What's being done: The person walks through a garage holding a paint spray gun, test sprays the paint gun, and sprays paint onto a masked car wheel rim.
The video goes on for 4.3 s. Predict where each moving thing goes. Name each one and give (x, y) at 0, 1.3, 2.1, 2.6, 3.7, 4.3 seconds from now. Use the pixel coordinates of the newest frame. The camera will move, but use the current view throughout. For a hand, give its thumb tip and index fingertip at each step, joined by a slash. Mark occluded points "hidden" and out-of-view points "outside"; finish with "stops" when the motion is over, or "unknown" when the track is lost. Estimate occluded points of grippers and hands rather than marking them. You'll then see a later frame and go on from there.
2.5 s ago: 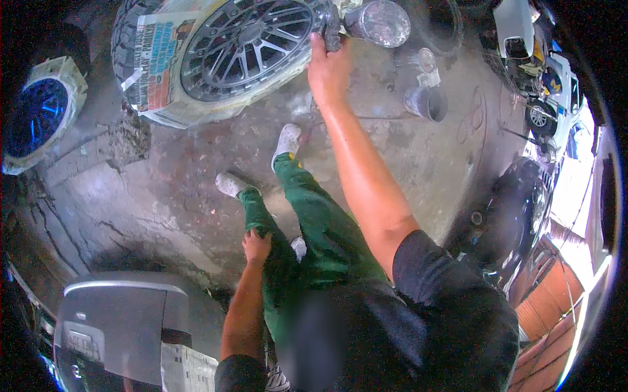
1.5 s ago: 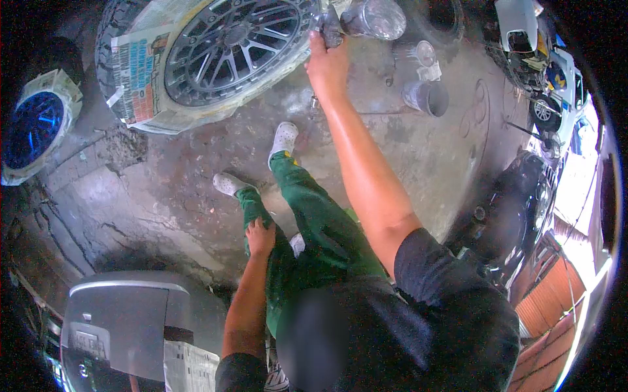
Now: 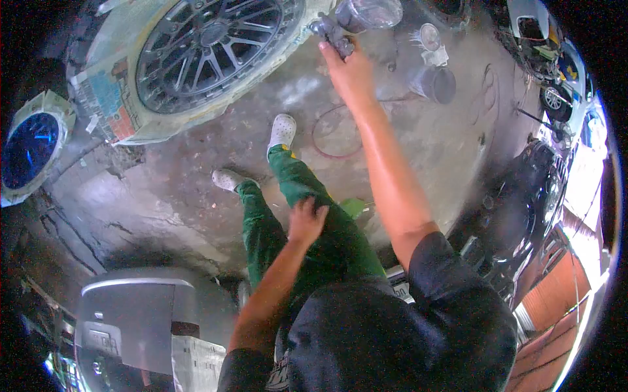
metal paint spray gun with cup: (341, 30) (337, 32) (330, 38) (321, 50) (304, 63) (297, 85)
red air hose: (316, 143) (343, 108) (343, 112) (340, 122) (331, 134) (337, 98)
left hand: (322, 210)/(307, 199) (329, 188)/(317, 178) (329, 187)/(319, 177) (327, 190)/(317, 179) (323, 192)/(314, 182) (322, 193)/(313, 182)
right hand: (323, 45)/(337, 43) (334, 43)/(344, 29) (330, 46)/(337, 36) (319, 61)/(326, 51) (302, 76)/(310, 64) (285, 103)/(292, 94)

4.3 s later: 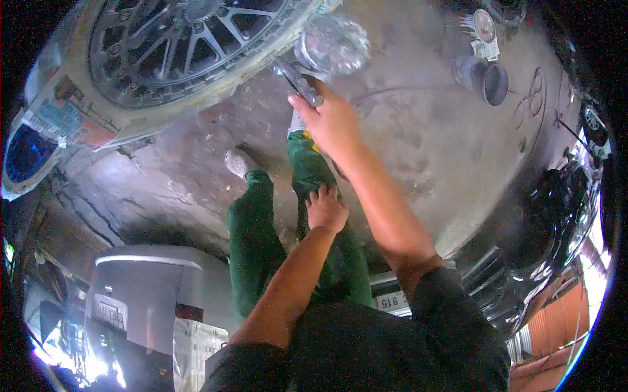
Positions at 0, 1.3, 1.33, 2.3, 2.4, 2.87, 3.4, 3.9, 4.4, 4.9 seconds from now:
metal paint spray gun with cup: (310, 71) (296, 98) (294, 95) (283, 88) (284, 92) (287, 91) (289, 82) (312, 78) (336, 76) (329, 63)
red air hose: (368, 94) (322, 128) (322, 126) (304, 136) (302, 138) (303, 137) (306, 132) (314, 139) (322, 166) (321, 160)
left hand: (341, 203)/(332, 188) (259, 167)/(261, 161) (261, 163)/(264, 157) (252, 154)/(257, 152) (252, 154)/(256, 151) (253, 154)/(257, 151) (256, 155)/(259, 150) (250, 145)/(255, 139) (189, 171)/(189, 151) (192, 171)/(194, 152)
right hand: (291, 99)/(304, 83) (269, 110)/(286, 102) (268, 109)/(286, 101) (262, 98)/(277, 91) (262, 99)/(278, 92) (263, 98)/(278, 92) (266, 89)/(283, 83) (286, 84)/(303, 76) (314, 91)/(333, 76) (309, 80)/(325, 64)

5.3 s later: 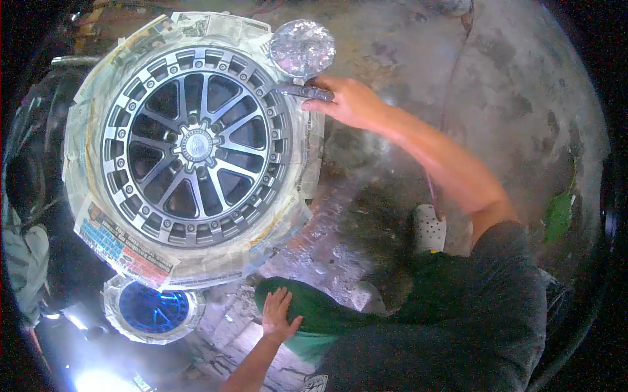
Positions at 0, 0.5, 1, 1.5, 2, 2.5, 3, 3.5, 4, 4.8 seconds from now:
metal paint spray gun with cup: (304, 79) (299, 62) (290, 62) (278, 52) (272, 52) (266, 46) (252, 46) (246, 42) (220, 30) (195, 21)
red air hose: (431, 188) (427, 179) (418, 177) (411, 173) (399, 173) (400, 169) (396, 171) (392, 164) (403, 161) (423, 74)
right hand: (304, 108)/(311, 87) (298, 89)/(303, 71) (290, 90)/(294, 69) (277, 81)/(283, 61) (269, 80)/(275, 60) (262, 71)/(271, 53) (247, 73)/(256, 55) (243, 68)/(250, 50) (219, 51)/(227, 46) (187, 25)/(200, 42)

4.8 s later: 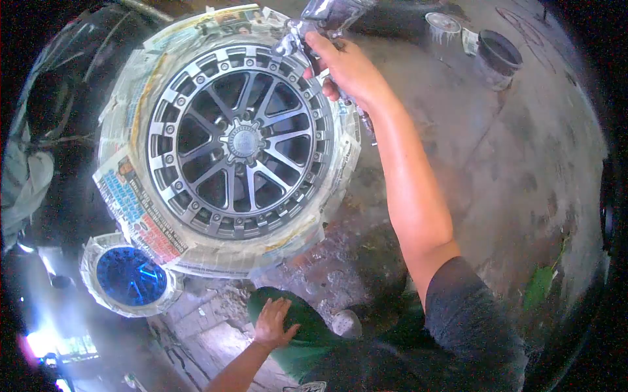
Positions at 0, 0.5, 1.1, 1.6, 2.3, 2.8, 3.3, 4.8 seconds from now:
metal paint spray gun with cup: (312, 35) (299, 33) (277, 34) (265, 43) (242, 53) (231, 62) (215, 74) (177, 122)
red air hose: (469, 157) (466, 175) (462, 184) (458, 184) (454, 187) (457, 191) (450, 193) (438, 210)
right hand: (308, 36)/(304, 55) (299, 24)/(298, 50) (277, 17)/(287, 55) (268, 22)/(284, 61) (245, 31)/(258, 60) (234, 45)/(253, 76) (219, 58)/(242, 91) (167, 108)/(216, 125)

